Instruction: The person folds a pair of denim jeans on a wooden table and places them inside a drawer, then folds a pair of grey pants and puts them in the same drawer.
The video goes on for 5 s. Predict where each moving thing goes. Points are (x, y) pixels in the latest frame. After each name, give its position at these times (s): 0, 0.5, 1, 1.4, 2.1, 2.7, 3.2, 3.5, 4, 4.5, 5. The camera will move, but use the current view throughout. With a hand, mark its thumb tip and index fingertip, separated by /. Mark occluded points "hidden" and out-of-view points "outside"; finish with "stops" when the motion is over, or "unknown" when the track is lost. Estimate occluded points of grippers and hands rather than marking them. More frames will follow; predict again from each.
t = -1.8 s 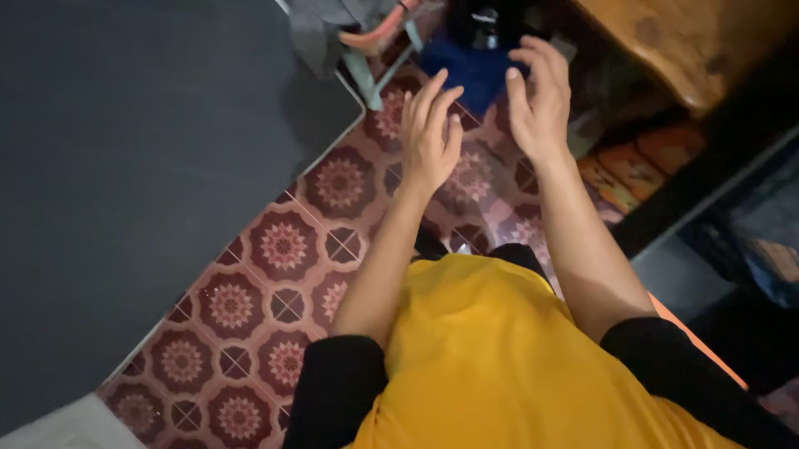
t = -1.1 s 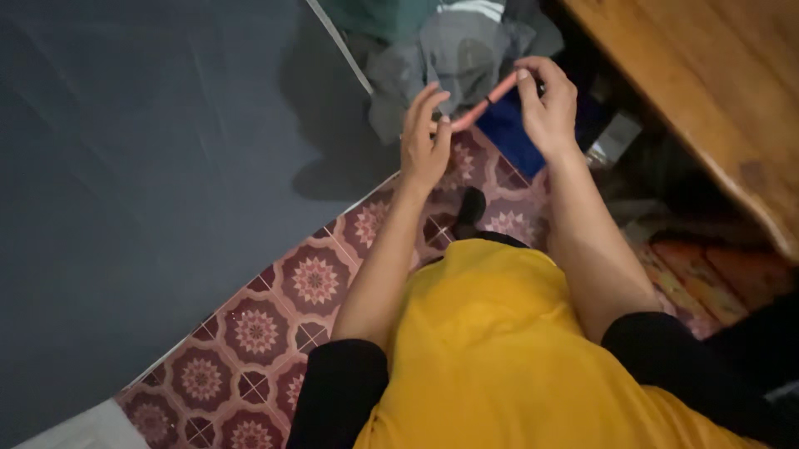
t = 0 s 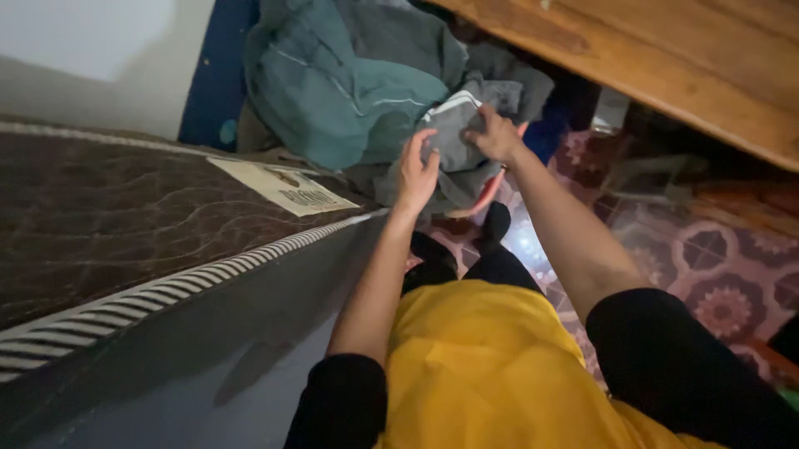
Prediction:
grey pants with white stripes: (456, 140) (504, 129) (611, 141) (637, 207) (744, 323) (759, 334) (779, 331) (795, 351) (763, 324) (772, 333) outside
left hand: (439, 153)/(432, 130) (488, 147)/(490, 121) (582, 132)/(610, 122) (631, 151)/(646, 116) (664, 365)/(756, 320) outside outside (774, 357)/outside (752, 325)/(784, 316) (716, 322)/(732, 305) (762, 327)/outside
right hand: (467, 138)/(481, 114) (531, 121)/(538, 112) (606, 223)/(680, 142) (698, 262)/(716, 234) outside outside outside outside outside outside outside

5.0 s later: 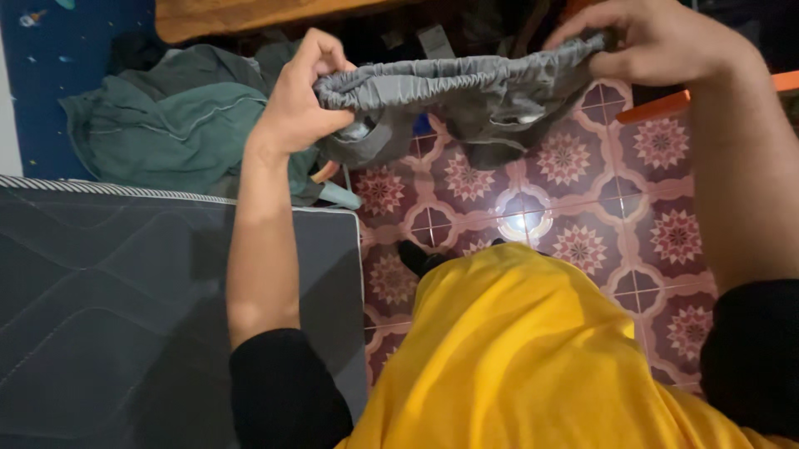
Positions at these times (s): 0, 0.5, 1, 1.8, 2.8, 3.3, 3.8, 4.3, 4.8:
grey pants with white stripes: (459, 100) (484, 101) (519, 104) (515, 89) (448, 101) (423, 112) (459, 65) outside outside
left hand: (352, 114)/(340, 72) (381, 100)/(415, 65) (505, 78)/(508, 53) (519, 75)/(523, 38) (457, 100)/(438, 65) (401, 98)/(391, 68) (416, 37)/(410, 2) outside outside
right hand: (591, 66)/(558, 44) (612, 35)/(602, 35) (569, 38)/(582, 42) outside/(553, 16) (533, 92)/(481, 44) (485, 96)/(482, 53) (499, 39)/(498, 2) outside outside

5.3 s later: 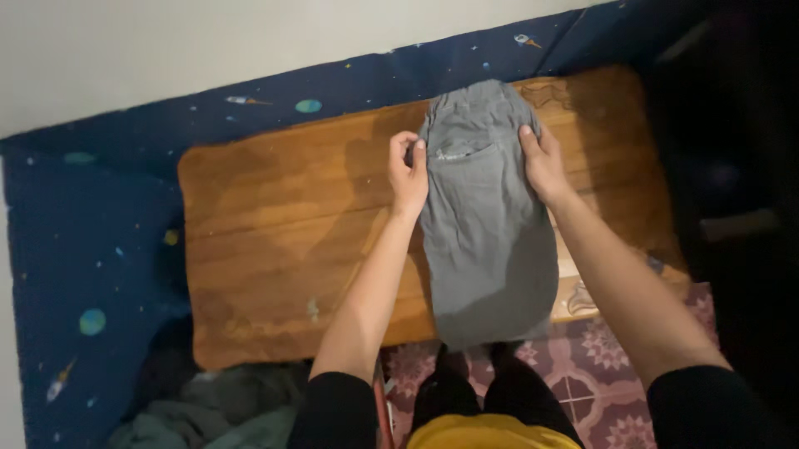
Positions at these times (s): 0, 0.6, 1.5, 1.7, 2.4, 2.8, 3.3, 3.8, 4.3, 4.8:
grey pants with white stripes: (484, 218) (471, 205) (465, 208) (465, 208) (465, 251) (467, 262) (473, 267) (468, 322) (487, 370) (497, 414)
left hand: (421, 142)/(417, 137) (426, 132)/(422, 109) (453, 226)/(456, 200) (431, 241)/(428, 218) (434, 334)/(425, 337) (419, 336)/(417, 334) (448, 350)/(435, 331) (460, 418)/(462, 402) outside/(462, 439) outside
right hand: (524, 127)/(519, 115) (484, 108)/(499, 77) (482, 229)/(483, 196) (494, 235)/(492, 205) (511, 326)/(523, 324) (519, 330)/(531, 322) (493, 339)/(492, 329) (522, 371)/(494, 358) outside outside

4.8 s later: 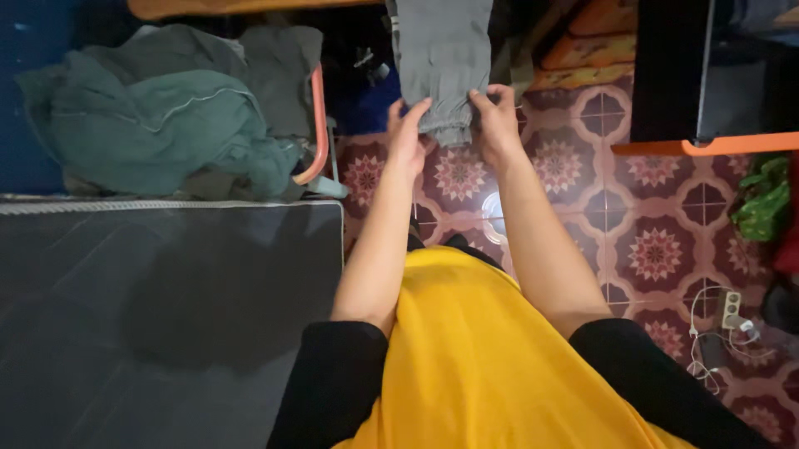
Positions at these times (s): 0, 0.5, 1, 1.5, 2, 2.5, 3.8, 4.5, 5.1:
grey pants with white stripes: (442, 60) (455, 54) (450, 41) (451, 57) (457, 45) (458, 10) outside outside outside
left hand: (426, 97)/(412, 89) (439, 87)/(440, 82) (423, 78)/(442, 75) (418, 90)/(437, 83) (429, 93)/(439, 88) (436, 89)/(438, 89) outside outside outside
right hand: (475, 89)/(483, 88) (478, 80)/(490, 88) (472, 94)/(468, 104) (470, 106)/(463, 112) (470, 128)/(476, 96) (492, 113)/(482, 100) outside outside outside

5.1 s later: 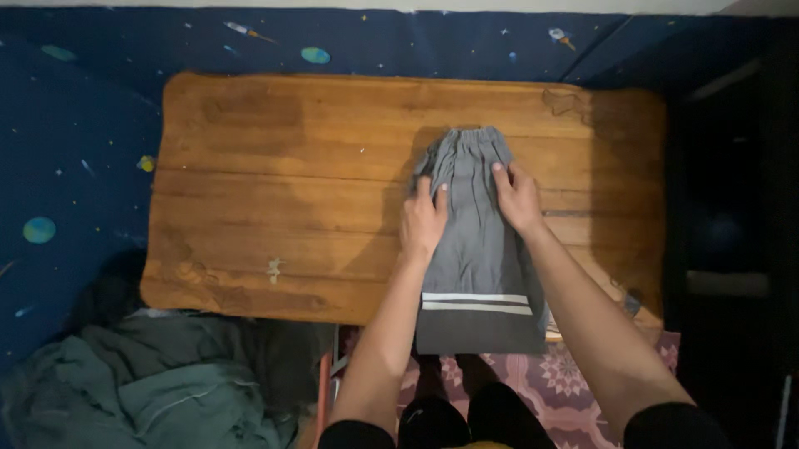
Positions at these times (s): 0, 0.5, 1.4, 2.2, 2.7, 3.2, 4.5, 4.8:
grey pants with white stripes: (477, 243) (462, 201) (462, 201) (468, 301) (457, 325) (456, 272) (441, 251) (441, 248)
left hand: (444, 187)/(429, 182) (447, 183)/(443, 150) (421, 301)/(424, 270) (417, 339)/(422, 319) (402, 333)/(404, 320) (398, 273)/(394, 258) (425, 233)/(411, 196) (412, 266)/(376, 230)
right hand: (494, 166)/(502, 174) (464, 166)/(466, 133) (476, 300)/(476, 261) (528, 356)/(527, 341) (524, 366)/(517, 334) (517, 264)/(506, 265) (448, 233)/(464, 199) (472, 256)/(512, 231)

